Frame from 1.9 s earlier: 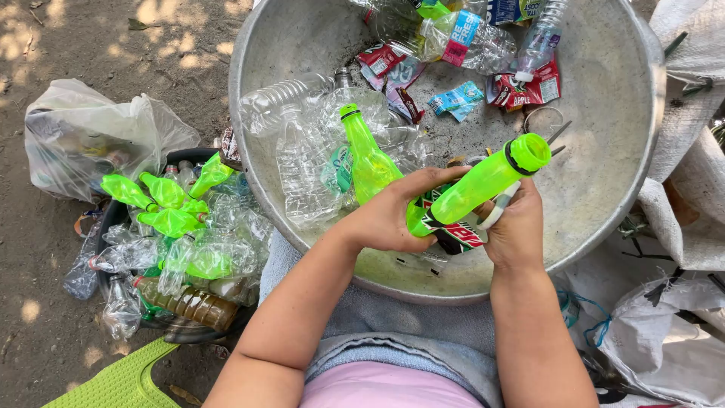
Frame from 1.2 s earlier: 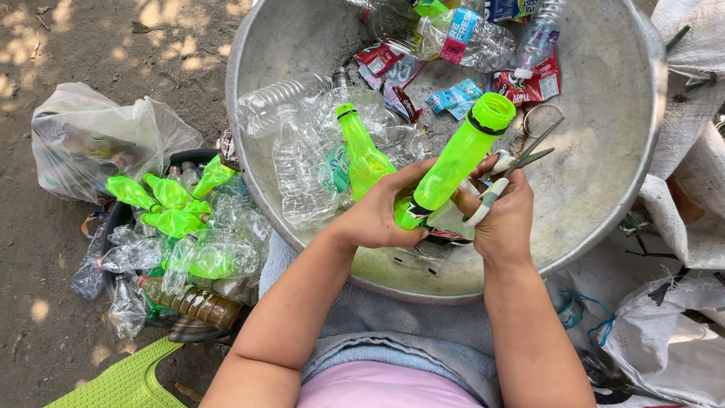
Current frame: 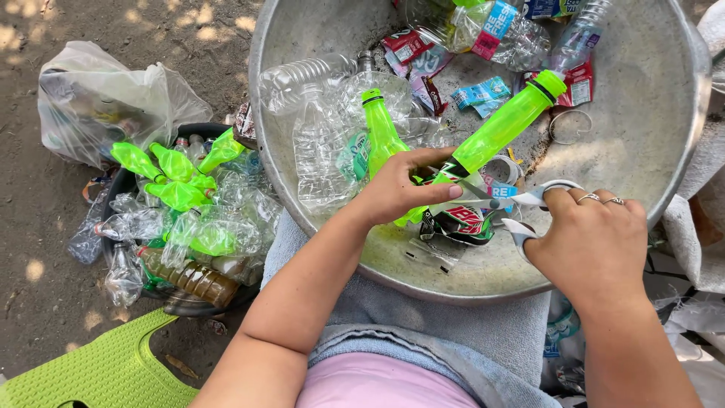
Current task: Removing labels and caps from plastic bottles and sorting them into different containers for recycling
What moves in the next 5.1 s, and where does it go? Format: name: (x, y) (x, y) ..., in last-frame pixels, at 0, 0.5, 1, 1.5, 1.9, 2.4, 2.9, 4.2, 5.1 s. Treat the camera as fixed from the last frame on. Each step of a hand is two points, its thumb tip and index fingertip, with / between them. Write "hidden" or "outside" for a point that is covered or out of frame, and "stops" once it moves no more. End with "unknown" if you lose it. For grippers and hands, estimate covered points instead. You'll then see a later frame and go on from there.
green plastic soda bottle: (489, 138) (490, 147) (484, 148) (449, 113) (466, 134) (453, 132) (460, 130) (464, 127) (496, 128)
white-handled scissors: (512, 206) (510, 200) (509, 205) (521, 159) (506, 161) (536, 146) (518, 152) (517, 198) (469, 221)
Mountain Dew label with white backing: (455, 190) (453, 196) (458, 199) (463, 167) (464, 190) (476, 190) (476, 185) (465, 189) (471, 186)
left hand: (454, 196)/(457, 158) (452, 200)/(457, 160) (454, 199)/(457, 157) (444, 180)/(437, 122) (456, 212)/(459, 133) (434, 185)/(451, 148) (442, 202)/(462, 140) (444, 169)/(457, 156) (459, 187)/(474, 169)
right hand: (548, 235)/(558, 210) (556, 206)/(561, 195) (541, 206)/(551, 194) (471, 173)/(513, 138) (462, 160)/(500, 148) (474, 175)/(497, 147) (466, 175)/(493, 151) (511, 230)/(564, 201) (511, 238)/(498, 214)

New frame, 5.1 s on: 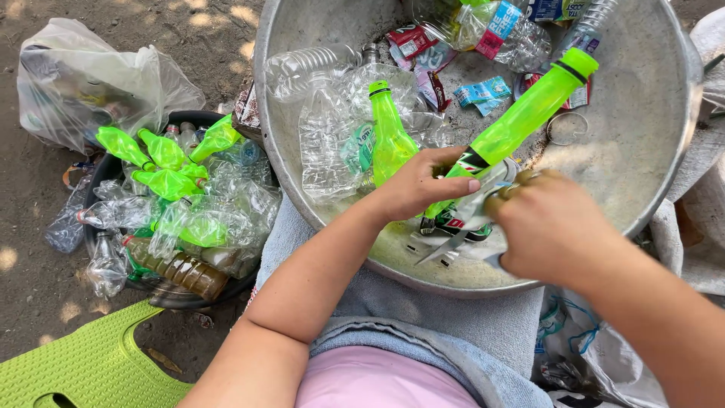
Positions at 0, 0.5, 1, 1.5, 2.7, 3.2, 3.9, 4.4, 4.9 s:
green plastic soda bottle: (510, 130) (459, 122) (460, 127) (465, 141) (458, 122) (421, 113) (459, 140) (360, 117) (360, 117)
white-handled scissors: (476, 221) (576, 141) (549, 150) (554, 155) (567, 154) (574, 152) (657, 165) (477, 192) (569, 163)
Mountain Dew label with white backing: (481, 187) (483, 174) (485, 199) (492, 214) (489, 180) (488, 167) (591, 128) (461, 213) (470, 201)
left hand: (470, 187)/(484, 170) (445, 186)/(463, 143) (443, 184)/(454, 155) (433, 190)/(458, 164) (417, 131)/(429, 135) (412, 133)/(451, 116) (423, 136)/(442, 114) (361, 149)/(376, 95) (486, 97)/(479, 78)
right hand: (518, 239)/(505, 215) (512, 170)/(543, 141) (477, 182)/(503, 159) (488, 204)/(497, 173) (501, 187)/(511, 162) (508, 169)/(524, 148) (602, 153)/(605, 133) (478, 222)/(504, 190) (542, 188)/(570, 155)

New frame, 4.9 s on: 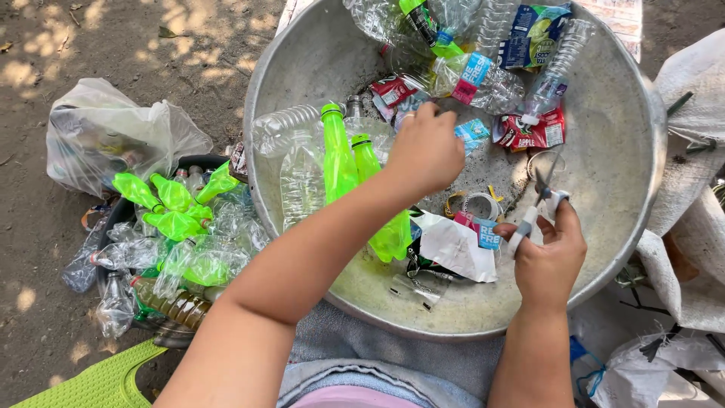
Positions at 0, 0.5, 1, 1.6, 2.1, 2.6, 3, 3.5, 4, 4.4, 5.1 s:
white-handled scissors: (538, 207) (557, 206) (499, 238) (433, 252) (448, 244) (454, 244) (459, 244) (460, 246) (459, 246) (507, 242) (491, 243)
clear uncapped Refresh water bottle: (478, 82) (486, 72) (447, 115) (403, 187) (423, 187) (429, 189) (434, 193) (435, 194) (434, 194) (424, 186) (439, 223)
blue and pink Refresh label: (471, 78) (482, 64) (445, 109) (394, 184) (416, 184) (427, 185) (434, 190) (436, 190) (436, 189) (421, 180) (443, 205)
left hand: (457, 143)/(451, 125) (473, 84)/(468, 96) (420, 128)/(422, 114) (373, 182)/(382, 171) (402, 197)/(398, 166) (418, 211)/(402, 168) (421, 211)/(407, 167) (420, 213)/(405, 167) (419, 214)/(403, 169) (401, 196)/(394, 161) (423, 217)/(395, 161)
right hand: (513, 232)/(539, 199) (525, 229)/(550, 187) (514, 268)/(453, 246) (431, 287)/(406, 279) (437, 273)/(428, 276) (440, 270)/(435, 277) (448, 272)/(437, 278) (456, 275)/(440, 283) (458, 275)/(444, 286) (509, 270)/(458, 246) (435, 258)/(471, 239)

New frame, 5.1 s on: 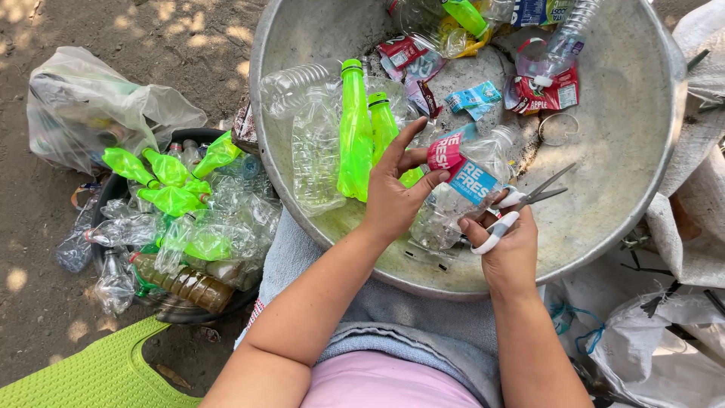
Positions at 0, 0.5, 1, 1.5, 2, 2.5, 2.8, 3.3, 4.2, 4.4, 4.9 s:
white-handled scissors: (515, 204) (508, 199) (514, 190) (603, 227) (448, 207) (599, 227) (605, 230) (589, 213) (501, 195) (498, 211) (479, 216)
clear uncapped Refresh water bottle: (462, 187) (466, 191) (479, 183) (563, 179) (396, 171) stops
blue and pink Refresh label: (462, 170) (476, 181) (485, 194) (462, 222) (470, 241) stops
clear ribbed bottle with white cap: (568, 39) (568, 39) (568, 39) (568, 39) (568, 39) (568, 39) (594, 10) (587, 44) (446, 180) (449, 189) (435, 182)
left hand: (451, 178)/(422, 121) (467, 204)/(455, 143) (479, 222)/(476, 158) (447, 198)/(461, 197) (397, 197)/(396, 159) (540, 97)/(550, 83) (541, 68)/(595, 45) (575, 27)/(605, 8) (435, 174)/(454, 131) (448, 214)/(445, 154) (446, 203)/(437, 143)
right hand: (459, 222)/(494, 201) (466, 209)/(488, 206) (470, 202)/(494, 195) (544, 207)/(568, 215) (434, 225)/(449, 203) (547, 203)/(570, 200) (551, 216)/(565, 199) (532, 207)/(550, 185) (470, 223)/(493, 210) (491, 229)/(510, 211) (501, 223)/(509, 224)

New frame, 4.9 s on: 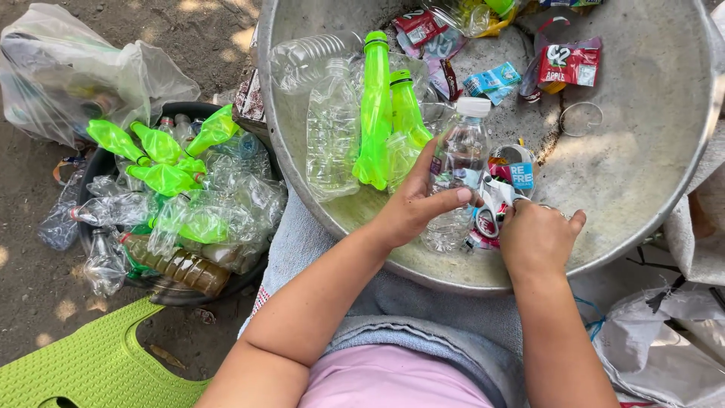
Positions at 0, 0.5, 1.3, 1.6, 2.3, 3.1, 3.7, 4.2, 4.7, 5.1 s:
white-handled scissors: (489, 206) hidden hidden hidden hidden hidden (525, 187) stops
clear ribbed bottle with white cap: (459, 173) (481, 181) (490, 193) (489, 193) (485, 190) (488, 194) (477, 219) (468, 167) (475, 162) (480, 164)
left hand: (468, 195)/(460, 132) (478, 222)/(481, 143) (469, 229)/(495, 159) (469, 225)/(493, 160) (458, 223)/(485, 160) (470, 238)/(495, 165) (463, 181)/(501, 179) (478, 203)/(482, 135) (470, 191)/(475, 147) (476, 195)/(480, 151)
right hand: (512, 214)/(519, 216) (510, 202)/(532, 185) (513, 207)/(533, 192) (510, 205)/(528, 193) (507, 206)/(524, 195) (507, 209)/(524, 195) (563, 212)/(557, 167) (533, 197)/(517, 193) (471, 219)/(494, 201) (471, 216)/(492, 205)

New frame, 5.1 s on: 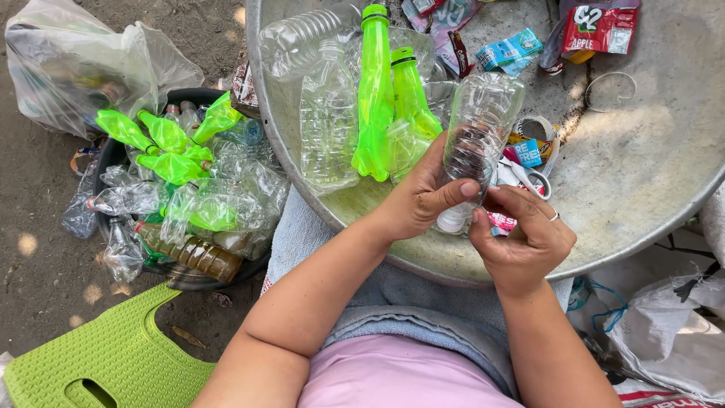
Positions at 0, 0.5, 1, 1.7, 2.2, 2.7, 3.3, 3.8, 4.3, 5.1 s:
left hand: (474, 184)/(478, 134) (478, 187)/(480, 132) (478, 185)/(480, 135) (470, 174)/(475, 142) (485, 187)/(468, 128) (497, 200)/(476, 131) (487, 193)/(480, 138) (477, 182)/(473, 130) (488, 192)/(482, 139) (480, 196)/(480, 133)
right hand: (469, 206)/(493, 193) (476, 200)/(493, 194) (468, 203)/(491, 190) (474, 201)/(486, 190) (482, 198)/(483, 204) (497, 201)/(491, 209) (492, 210)/(493, 214) (480, 205)/(485, 203) (496, 201)/(492, 204) (482, 209)/(502, 190)

